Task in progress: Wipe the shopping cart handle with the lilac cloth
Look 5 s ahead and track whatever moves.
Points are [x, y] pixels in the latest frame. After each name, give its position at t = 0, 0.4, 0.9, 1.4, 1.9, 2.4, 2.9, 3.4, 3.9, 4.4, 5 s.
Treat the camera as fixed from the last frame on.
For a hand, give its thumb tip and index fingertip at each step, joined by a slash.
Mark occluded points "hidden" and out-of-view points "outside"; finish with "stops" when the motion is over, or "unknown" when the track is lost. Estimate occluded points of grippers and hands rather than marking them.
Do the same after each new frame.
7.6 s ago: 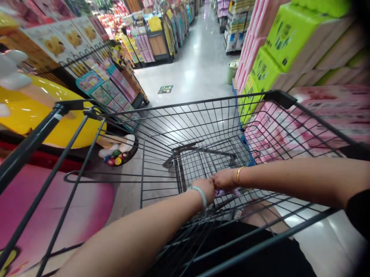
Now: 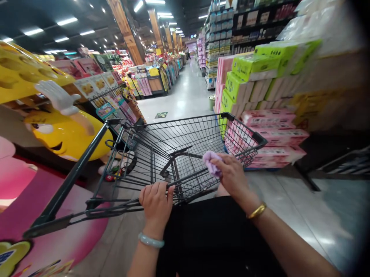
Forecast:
lilac cloth: [212, 162] [219, 155] [233, 152] [228, 159] [221, 165] [242, 175] [257, 195] [296, 205] outside outside outside
black wire shopping cart: [171, 160] [173, 156] [174, 152] [171, 151] [175, 151] [184, 152] [210, 162] [247, 166] [281, 169] [312, 178] [340, 190]
left hand: [173, 186]/[167, 187] [165, 179]/[157, 181] [149, 168]/[148, 167] [186, 166]/[185, 168] [186, 167]/[184, 169] [193, 172]/[190, 174] [216, 186]/[212, 188] [267, 200]/[255, 193] [256, 184]/[247, 175] [294, 200]/[278, 202] [275, 198]/[265, 204]
right hand: [221, 170]/[211, 162] [229, 163]/[219, 155] [241, 158]/[231, 152] [240, 164]/[230, 157] [234, 173]/[224, 164] [252, 184]/[241, 175] [272, 205]/[255, 193] [315, 221]/[294, 201] outside/[363, 215] outside outside

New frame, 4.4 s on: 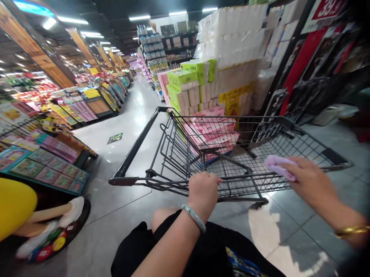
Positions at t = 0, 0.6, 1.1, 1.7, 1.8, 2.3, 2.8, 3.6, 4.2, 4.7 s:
lilac cloth: [280, 167] [270, 169] [276, 169] [309, 167] [311, 167] [297, 190] [321, 216] [275, 201] [255, 193] [248, 182]
black wire shopping cart: [225, 155] [237, 158] [251, 157] [259, 150] [259, 150] [275, 141] [311, 157] [284, 153] [248, 152] [237, 151]
left hand: [218, 178]/[212, 184] [204, 183]/[201, 191] [222, 190]/[220, 193] [296, 247]/[298, 214] [276, 235]/[267, 198] [243, 192]/[224, 196] [292, 223]/[261, 224] [227, 179]/[215, 192] [177, 173]/[175, 186] [154, 168]/[156, 176]
right hand: [284, 174]/[274, 166] [275, 176]/[266, 168] [283, 177]/[276, 167] [314, 173]/[304, 165] [318, 174]/[307, 165] [305, 201]/[292, 188] [339, 225]/[317, 209] [287, 211]/[273, 198] [270, 202]/[254, 190] [258, 190]/[242, 180]

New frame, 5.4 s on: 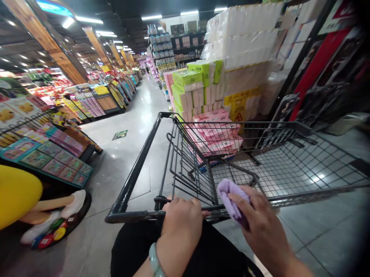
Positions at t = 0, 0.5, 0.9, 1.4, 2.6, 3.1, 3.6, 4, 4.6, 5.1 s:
lilac cloth: [232, 199] [237, 197] [224, 199] [202, 201] [170, 200] [160, 198] [173, 194] [185, 196] [181, 194] [181, 187]
black wire shopping cart: [240, 168] [232, 168] [219, 167] [202, 168] [198, 179] [187, 182] [181, 181] [170, 177] [157, 176] [145, 173]
left hand: [201, 209]/[194, 209] [191, 206]/[185, 214] [185, 206]/[177, 212] [166, 206]/[158, 213] [135, 205]/[122, 212] [125, 208]/[124, 201] [140, 196]/[138, 205] [127, 196]/[125, 204] [113, 194]/[112, 203] [148, 191]/[149, 189]
right hand: [247, 211]/[232, 194] [249, 210]/[235, 193] [237, 208]/[222, 194] [217, 208]/[201, 196] [181, 204]/[171, 194] [169, 204]/[163, 196] [182, 201]/[175, 190] [192, 203]/[182, 191] [193, 197]/[180, 190] [193, 191]/[180, 186]

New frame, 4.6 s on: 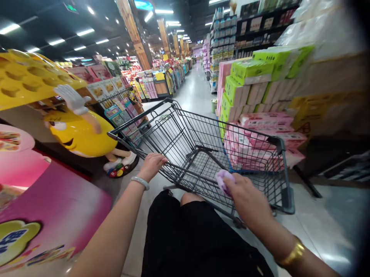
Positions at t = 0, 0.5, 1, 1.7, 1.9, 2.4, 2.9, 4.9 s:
lilac cloth: [224, 182] [224, 176] [207, 170] [214, 174] [223, 164] [218, 176] [225, 167] hidden
black wire shopping cart: [205, 158] [195, 151] [179, 145] [174, 145] [177, 144] [185, 146] [185, 146] [178, 141]
left hand: [167, 159]/[165, 165] [194, 167]/[194, 166] [182, 162]/[178, 163] [205, 175]/[202, 169] [219, 182]/[211, 177] [214, 184]/[204, 185] [205, 188]/[199, 184] [210, 163]/[204, 172]
right hand: [237, 189]/[224, 179] [237, 184]/[223, 175] [216, 174]/[207, 167] [217, 178]/[214, 171] [224, 174]/[220, 167] [221, 178]/[218, 175] [224, 179]/[220, 175] unknown

